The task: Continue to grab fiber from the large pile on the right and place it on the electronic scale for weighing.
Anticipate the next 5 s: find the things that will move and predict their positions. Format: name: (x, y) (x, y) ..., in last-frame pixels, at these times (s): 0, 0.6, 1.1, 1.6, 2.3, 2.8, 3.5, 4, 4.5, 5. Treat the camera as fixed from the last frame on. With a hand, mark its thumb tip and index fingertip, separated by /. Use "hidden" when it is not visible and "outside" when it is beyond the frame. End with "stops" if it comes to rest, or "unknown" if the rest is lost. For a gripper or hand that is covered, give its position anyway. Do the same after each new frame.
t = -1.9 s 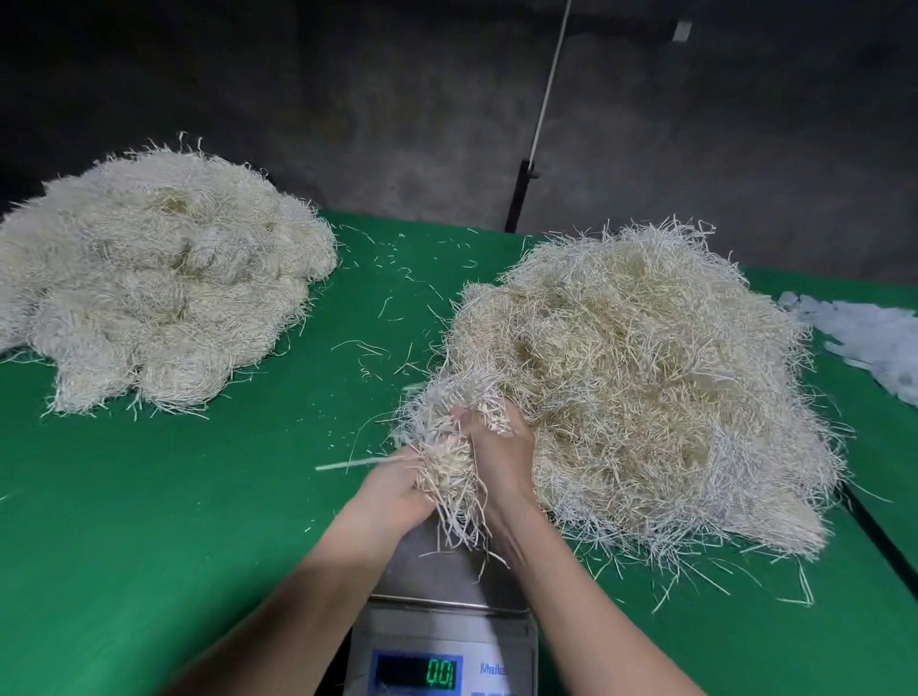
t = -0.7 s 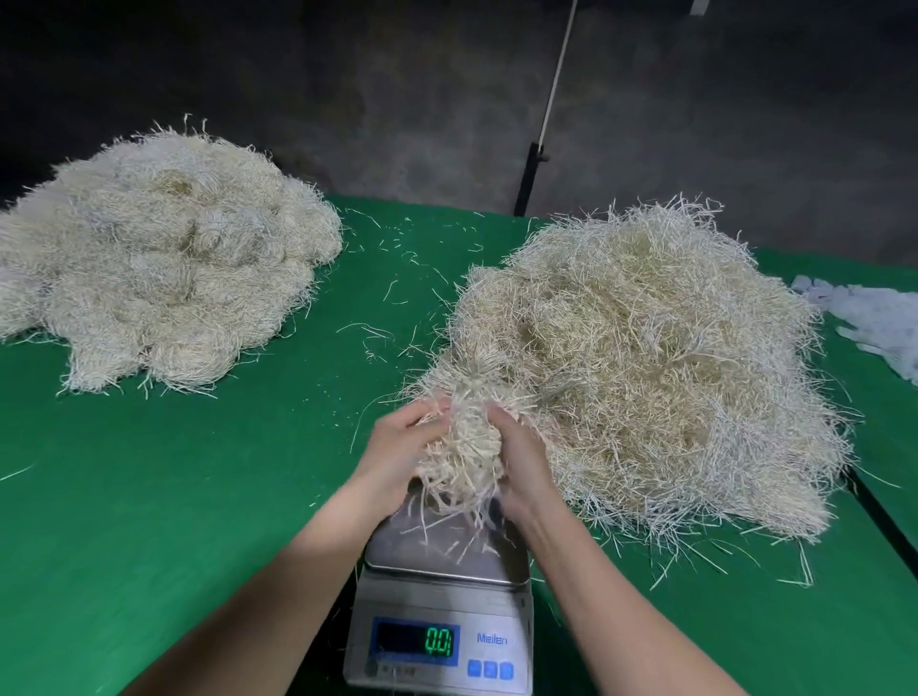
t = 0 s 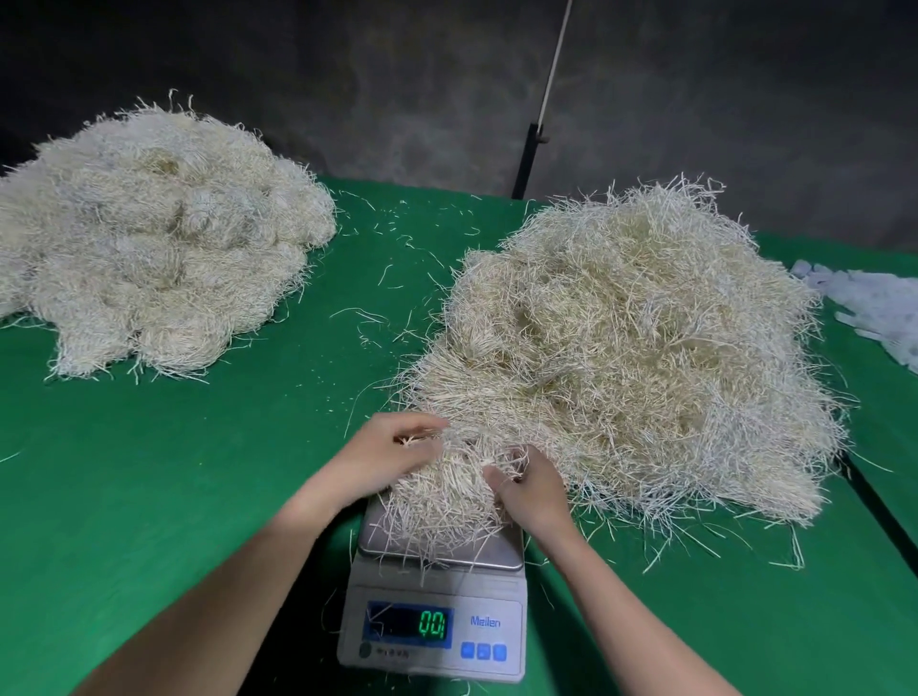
small tuft of pale fiber: hidden hidden hidden hidden (592, 271) (571, 292) (531, 297) (449, 274) (479, 289) (480, 277)
left hand: (439, 446)/(456, 423) (419, 406)/(431, 390) (420, 402)/(432, 395) (453, 377)/(466, 371) (608, 311)/(579, 248) (577, 269)/(566, 263) (555, 267)/(543, 262) (457, 242)/(445, 236) (510, 262)/(507, 259) (502, 247)/(487, 235)
right hand: (483, 464)/(506, 451) (561, 465)/(540, 410) (565, 459)/(537, 409) (601, 411)/(596, 382) (599, 258)/(603, 247) (559, 306)/(582, 273) (552, 353)/(536, 322) (633, 397)/(607, 364) (524, 322)/(512, 293) (515, 324)/(530, 224)

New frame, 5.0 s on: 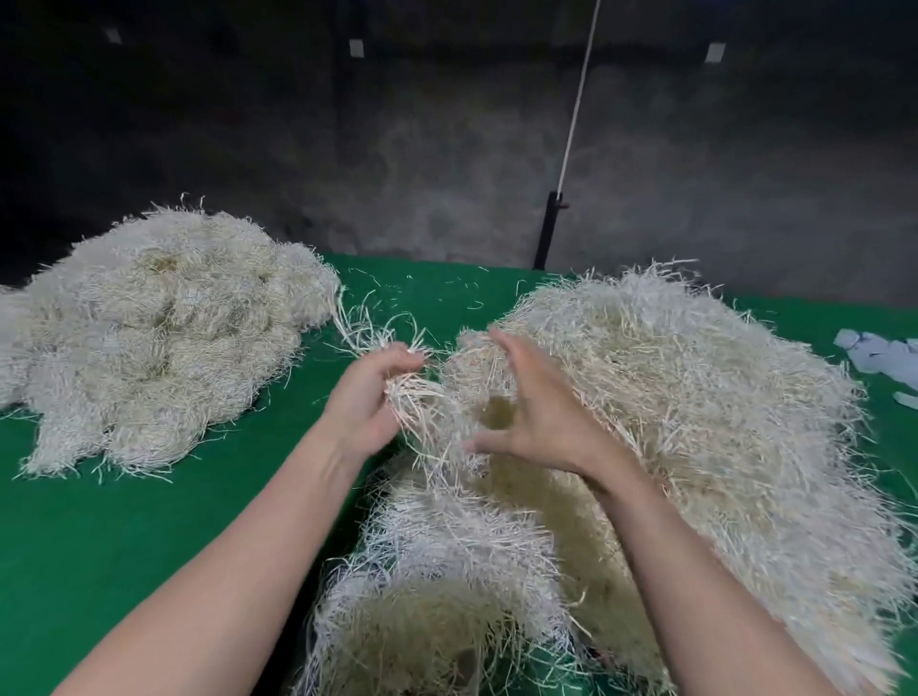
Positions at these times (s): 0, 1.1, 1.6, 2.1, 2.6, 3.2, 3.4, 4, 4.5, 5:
small tuft of pale fiber: (410, 395) (385, 379) (396, 409) (392, 487) (392, 567) (389, 586) hidden hidden hidden hidden
left hand: (431, 363)/(423, 345) (408, 347)/(410, 344) (423, 354)/(440, 353) (368, 536)/(376, 509) (356, 554)/(375, 539) (382, 587)/(395, 544) (387, 619)/(400, 576) (335, 524)/(335, 539) (301, 501)/(293, 524) (315, 513)/(308, 528)
right hand: (452, 449)/(476, 329) (588, 464)/(583, 455) (367, 478)/(433, 305) (419, 535)/(426, 478) (382, 602)/(425, 581) (405, 576)/(405, 569) (408, 592)/(414, 546) (460, 557)/(448, 534) (482, 542)/(450, 544) (394, 608)/(411, 517)

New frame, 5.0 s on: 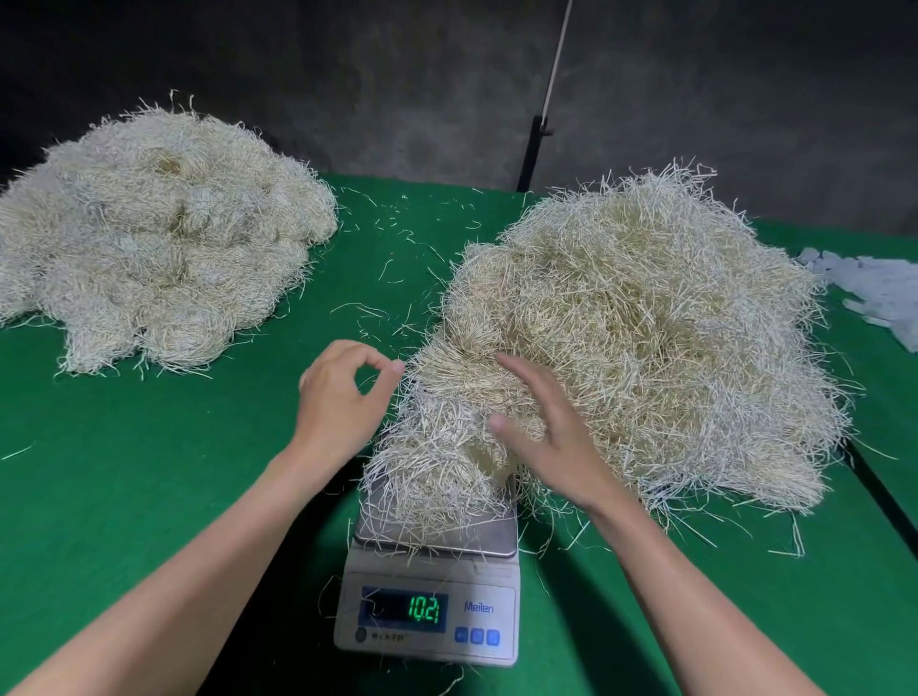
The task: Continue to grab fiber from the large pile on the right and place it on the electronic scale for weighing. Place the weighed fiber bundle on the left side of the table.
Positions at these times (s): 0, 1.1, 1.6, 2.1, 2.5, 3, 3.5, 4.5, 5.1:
ball of pale straw-like fiber: (436, 481) (421, 366) (441, 313) (452, 316) (415, 250) (424, 241) (455, 314) (460, 353) (482, 357)
left hand: (398, 361)/(393, 372) (426, 314)/(435, 337) (427, 267)/(446, 289) (450, 256)/(483, 295) (411, 195)/(435, 203) (393, 196)/(420, 223) (446, 285)/(454, 280) (462, 309)/(474, 309) (478, 316)/(494, 325)
right hand: (482, 414)/(488, 352) (403, 425)/(404, 364) (408, 288)/(432, 245) (439, 293)/(458, 258) (500, 330)/(503, 358) (538, 275)/(523, 270) (471, 259)/(469, 261) (440, 302)/(428, 284) (495, 298)/(484, 330)

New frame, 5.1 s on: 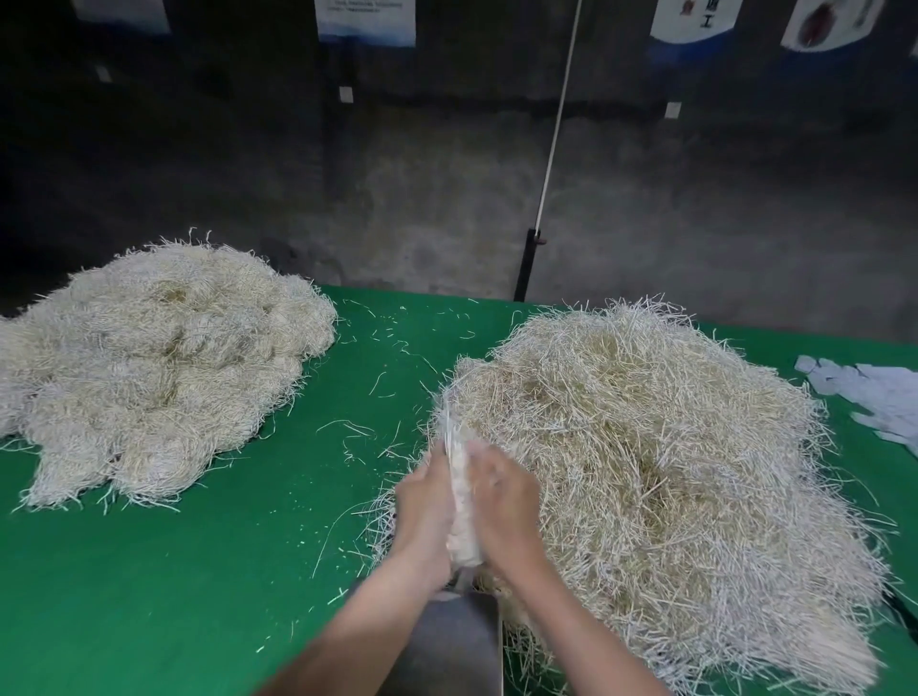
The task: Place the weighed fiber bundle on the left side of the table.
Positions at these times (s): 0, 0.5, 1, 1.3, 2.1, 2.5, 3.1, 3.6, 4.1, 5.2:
ball of pale straw-like fiber: (460, 502) (447, 480) (465, 511) (468, 468) (487, 503) (474, 496) (477, 504) (491, 464) (452, 494) (472, 525)
left hand: (454, 462)/(472, 471) (441, 470)/(463, 480) (447, 412)/(454, 431) (451, 412)/(472, 431) (436, 418)/(464, 439) (458, 415)/(480, 442) (458, 423)/(465, 448) (458, 420)/(494, 441) (444, 415)/(475, 448) (450, 450)/(451, 454)
right hand: (468, 447)/(459, 481) (470, 473)/(457, 508) (493, 443)/(474, 462) (482, 459)/(467, 476) (526, 446)/(510, 446) (491, 435)/(477, 446) (480, 412)/(486, 398) (511, 414)/(497, 446) (485, 445)/(464, 492) (495, 467)/(478, 451)

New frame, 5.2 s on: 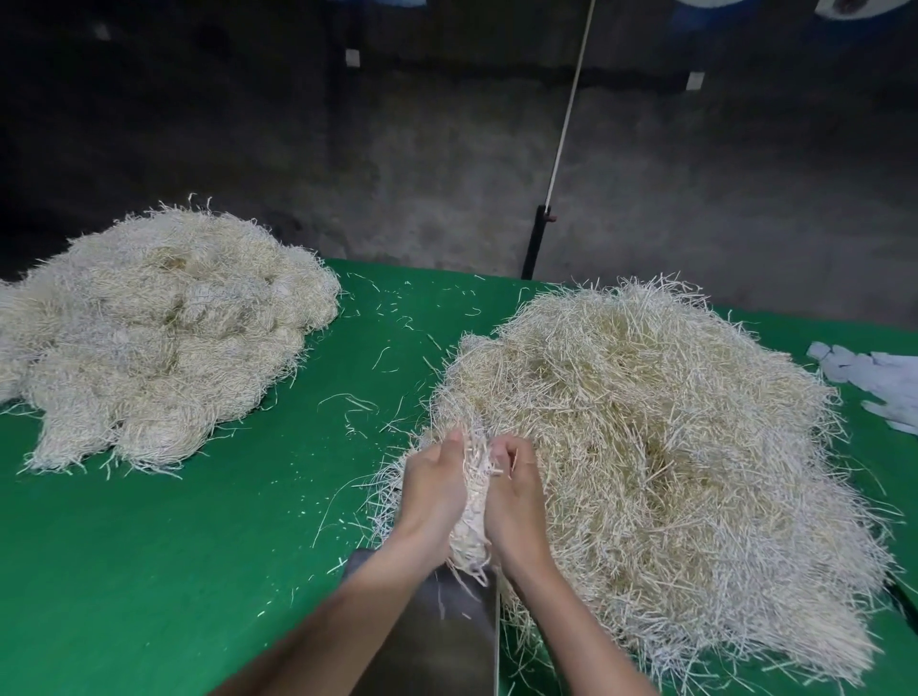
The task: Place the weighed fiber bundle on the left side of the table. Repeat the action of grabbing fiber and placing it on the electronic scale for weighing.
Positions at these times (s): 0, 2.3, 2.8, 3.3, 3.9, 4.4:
loose bundle of pale fiber: hidden hidden hidden hidden (657, 325) (602, 376)

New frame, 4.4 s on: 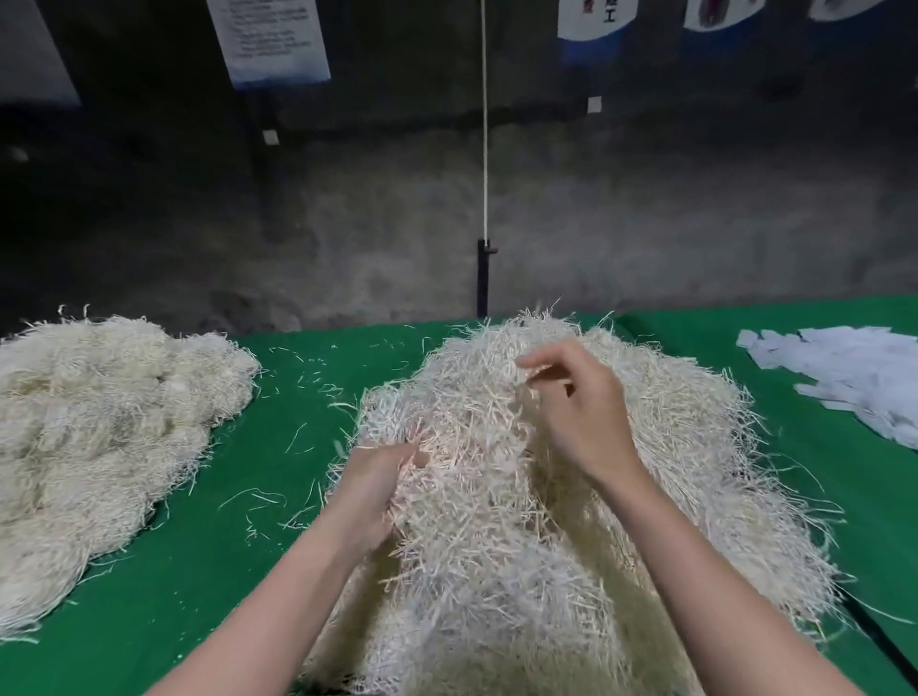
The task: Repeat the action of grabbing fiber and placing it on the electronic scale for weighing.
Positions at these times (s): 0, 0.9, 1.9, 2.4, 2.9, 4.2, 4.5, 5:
loose bundle of pale fiber: (456, 438) (395, 440) (367, 460) (333, 493) (320, 486) (372, 421) (372, 430) (340, 426)
left hand: (434, 460)/(425, 447) (377, 392)/(377, 384) (378, 414)/(385, 418) (334, 473)/(348, 482) (303, 433)/(318, 432) (355, 429)/(347, 406) (361, 443)/(314, 430) (313, 455)/(274, 426)
right hand: (538, 381)/(513, 356) (468, 493)/(451, 437) (409, 523)/(385, 481) (440, 419)/(413, 362) (543, 490)/(539, 456) (476, 489)/(475, 489) (520, 490)/(527, 502) (462, 503)/(462, 413)

